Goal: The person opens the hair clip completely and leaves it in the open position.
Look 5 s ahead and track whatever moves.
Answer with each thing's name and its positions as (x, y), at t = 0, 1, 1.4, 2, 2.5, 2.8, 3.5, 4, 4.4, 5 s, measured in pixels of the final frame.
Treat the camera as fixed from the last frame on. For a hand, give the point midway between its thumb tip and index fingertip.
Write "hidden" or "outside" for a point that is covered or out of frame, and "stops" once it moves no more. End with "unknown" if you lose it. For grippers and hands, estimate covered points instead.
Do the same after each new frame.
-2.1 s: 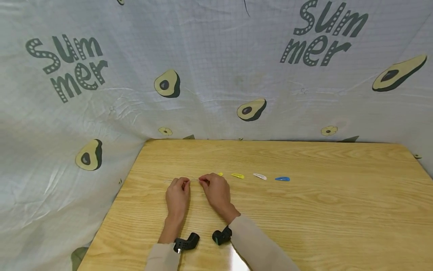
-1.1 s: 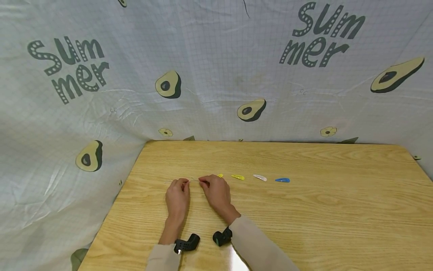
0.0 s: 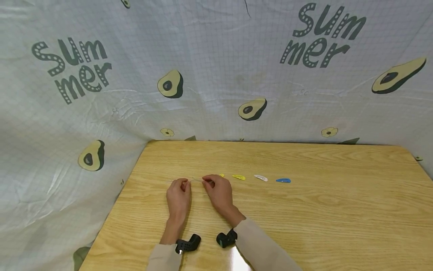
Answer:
yellow snap hair clip: (221, 175) (216, 179) (216, 179) (217, 180) (219, 180) (219, 180) (216, 181) (219, 181) (226, 188) (241, 202)
left hand: (186, 181) (210, 182) (211, 181) (211, 182) (211, 184) (211, 184) (209, 182) (211, 182) (218, 189) (232, 203)
right hand: (200, 180) (216, 175) (215, 176) (214, 178) (215, 179) (217, 180) (217, 181) (219, 181) (226, 187) (240, 202)

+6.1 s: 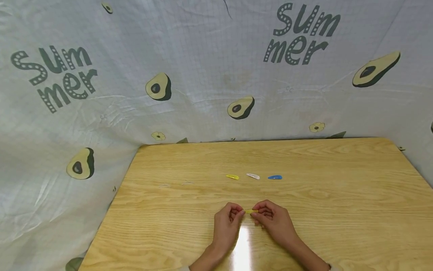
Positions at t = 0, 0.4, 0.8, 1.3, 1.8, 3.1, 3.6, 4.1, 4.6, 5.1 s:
yellow snap hair clip: (249, 212) (249, 212) (249, 211) (249, 210) (250, 210) (246, 207) (241, 200) (233, 197) (225, 188) (218, 182)
left hand: (241, 211) (241, 213) (241, 213) (242, 212) (242, 213) (238, 208) (232, 202) (225, 198) (216, 190) (209, 184)
right hand: (250, 212) (250, 213) (250, 212) (251, 211) (251, 211) (248, 209) (243, 200) (235, 196) (227, 188) (220, 182)

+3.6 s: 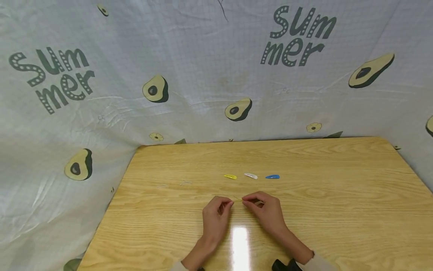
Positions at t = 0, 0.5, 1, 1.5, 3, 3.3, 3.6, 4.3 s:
yellow snap hair clip: (238, 200) (231, 197) (222, 189) (215, 183) (208, 180) stops
left hand: (230, 203) (223, 198) (213, 190) (207, 185) (200, 181) stops
right hand: (240, 200) (233, 197) (225, 188) (218, 183) (210, 179) stops

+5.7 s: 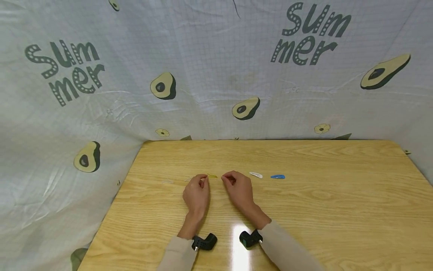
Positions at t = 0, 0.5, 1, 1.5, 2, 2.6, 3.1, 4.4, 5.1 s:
yellow snap hair clip: hidden (233, 174) (234, 174) (235, 174) (234, 175) (235, 175) (235, 174) (244, 187) (251, 199)
left hand: (205, 177) (219, 175) (226, 173) (228, 172) (227, 172) (228, 170) (229, 171) (236, 188) (244, 199)
right hand: (219, 177) (231, 173) (235, 174) (235, 174) (235, 175) (236, 175) (236, 175) (246, 188) (254, 199)

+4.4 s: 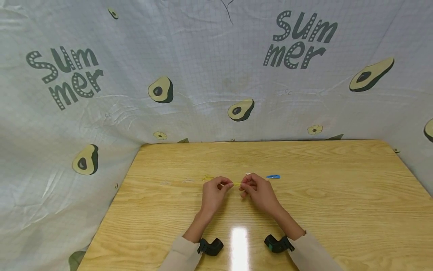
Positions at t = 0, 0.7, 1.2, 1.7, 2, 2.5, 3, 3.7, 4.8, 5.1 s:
yellow snap hair clip: (237, 184) (244, 195) (249, 203) (251, 207) stops
left hand: (230, 184) (237, 194) (242, 204) (242, 206) stops
right hand: (239, 184) (246, 194) (250, 203) (251, 209) stops

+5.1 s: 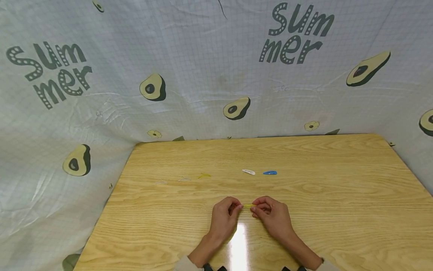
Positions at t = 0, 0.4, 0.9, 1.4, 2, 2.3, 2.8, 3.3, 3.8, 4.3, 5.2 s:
yellow snap hair clip: (248, 205) (248, 205) (248, 204) (248, 204) (245, 200) (241, 195) (235, 187) (231, 180) (228, 176) (226, 174) (224, 175)
left hand: (239, 207) (240, 207) (240, 207) (240, 207) (237, 201) (233, 196) (227, 188) (222, 182) (219, 179) (218, 176) (216, 176)
right hand: (249, 207) (249, 206) (250, 206) (250, 206) (247, 202) (243, 196) (238, 188) (233, 182) (230, 178) (229, 174) (226, 175)

